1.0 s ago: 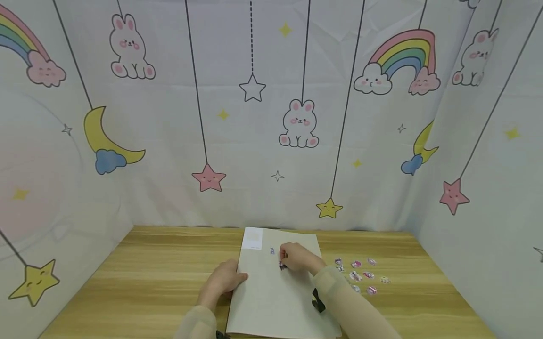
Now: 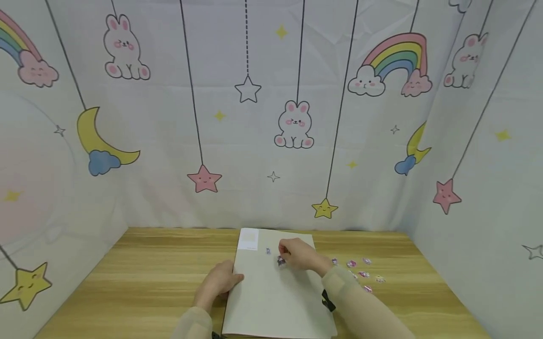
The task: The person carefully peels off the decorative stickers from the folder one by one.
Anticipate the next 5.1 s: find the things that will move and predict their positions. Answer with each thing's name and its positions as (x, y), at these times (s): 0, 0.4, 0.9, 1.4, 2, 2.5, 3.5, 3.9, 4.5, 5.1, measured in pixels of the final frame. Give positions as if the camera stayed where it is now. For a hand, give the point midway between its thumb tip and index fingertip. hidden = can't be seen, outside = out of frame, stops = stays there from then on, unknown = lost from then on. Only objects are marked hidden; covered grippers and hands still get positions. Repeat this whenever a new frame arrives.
dark purple character sticker: (281, 262) (303, 259) (344, 258) (380, 264) (388, 271) stops
right hand: (277, 253) (298, 251) (338, 250) (375, 258) (382, 265) (382, 266) (338, 253) (307, 252) (275, 253) (266, 248)

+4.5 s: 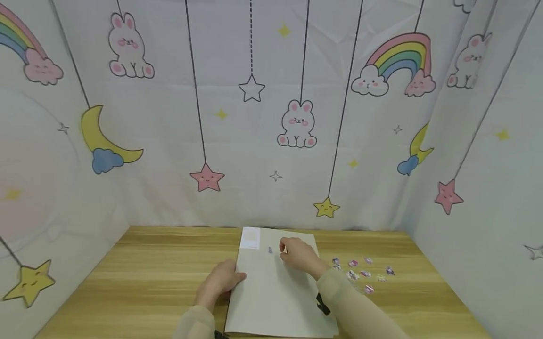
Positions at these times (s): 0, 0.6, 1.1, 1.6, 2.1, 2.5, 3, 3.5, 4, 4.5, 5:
small lavender sticker: (271, 250) (271, 250) (270, 251) (269, 251) (270, 250) (272, 250) (287, 248) (320, 246) (345, 254) (346, 257) (347, 258)
right hand: (277, 252) (268, 247) (268, 248) (267, 248) (266, 247) (269, 246) (284, 244) (317, 242) (343, 249) stops

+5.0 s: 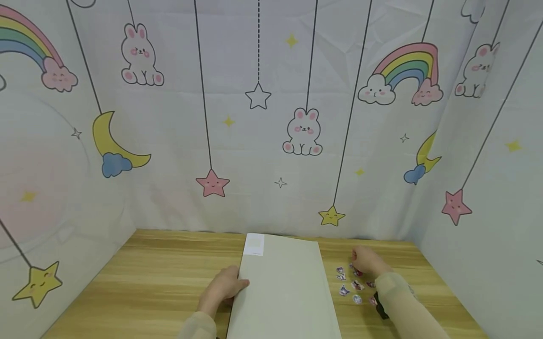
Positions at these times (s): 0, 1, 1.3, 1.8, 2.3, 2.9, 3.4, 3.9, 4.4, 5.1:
cream folder: (283, 288) (283, 288) (283, 288) (283, 288) (284, 287) (284, 283) (284, 269) (280, 257) (294, 241) (275, 248)
left hand: (240, 279) (240, 278) (240, 278) (240, 278) (242, 276) (253, 265) (262, 244) (273, 235) (297, 252) (276, 248)
right hand: (349, 259) (341, 253) (323, 251) (295, 263) (285, 271) (285, 269) (278, 251) (283, 227) (288, 221) (300, 223)

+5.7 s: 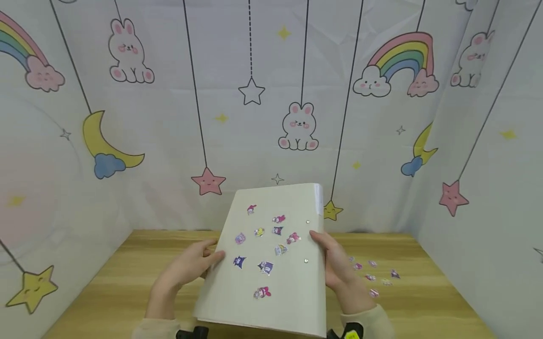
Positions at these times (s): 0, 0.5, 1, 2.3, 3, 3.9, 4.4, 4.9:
cream folder: (268, 254) (270, 259) (273, 268) (275, 279) stops
pink character sticker: (294, 238) (294, 238) (294, 238) (294, 238) (294, 238) (299, 268) stops
left hand: (220, 245) (222, 249) (227, 263) (231, 276) (231, 280) stops
right hand: (302, 229) (305, 238) (309, 252) (317, 254) (305, 254) (295, 263) stops

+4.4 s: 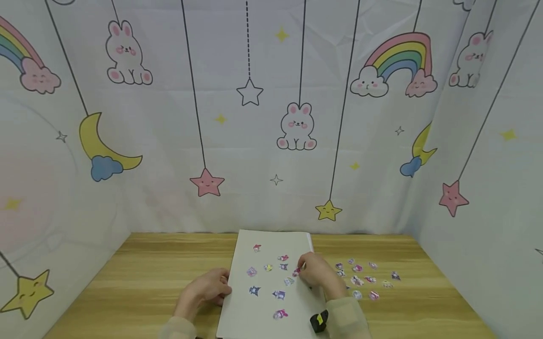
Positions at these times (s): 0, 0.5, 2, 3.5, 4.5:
pink character sticker: (296, 273) (296, 272) (296, 271) (323, 248) (327, 259)
right hand: (295, 270) (294, 268) (294, 265) (318, 243) (322, 253)

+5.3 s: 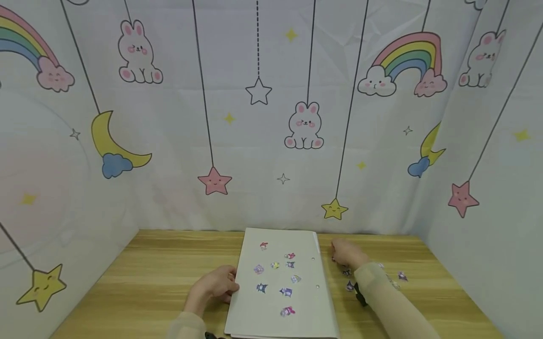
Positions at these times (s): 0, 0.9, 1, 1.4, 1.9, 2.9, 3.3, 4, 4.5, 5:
pale pastel character sticker: (295, 279) (295, 279) (295, 279) (295, 279) (295, 278) (300, 279) (323, 273) (386, 289) (401, 298) (402, 299)
right hand: (328, 252) (315, 244) (309, 247) (292, 266) (289, 273) (294, 270) (317, 267) (378, 281) (393, 291) (393, 291)

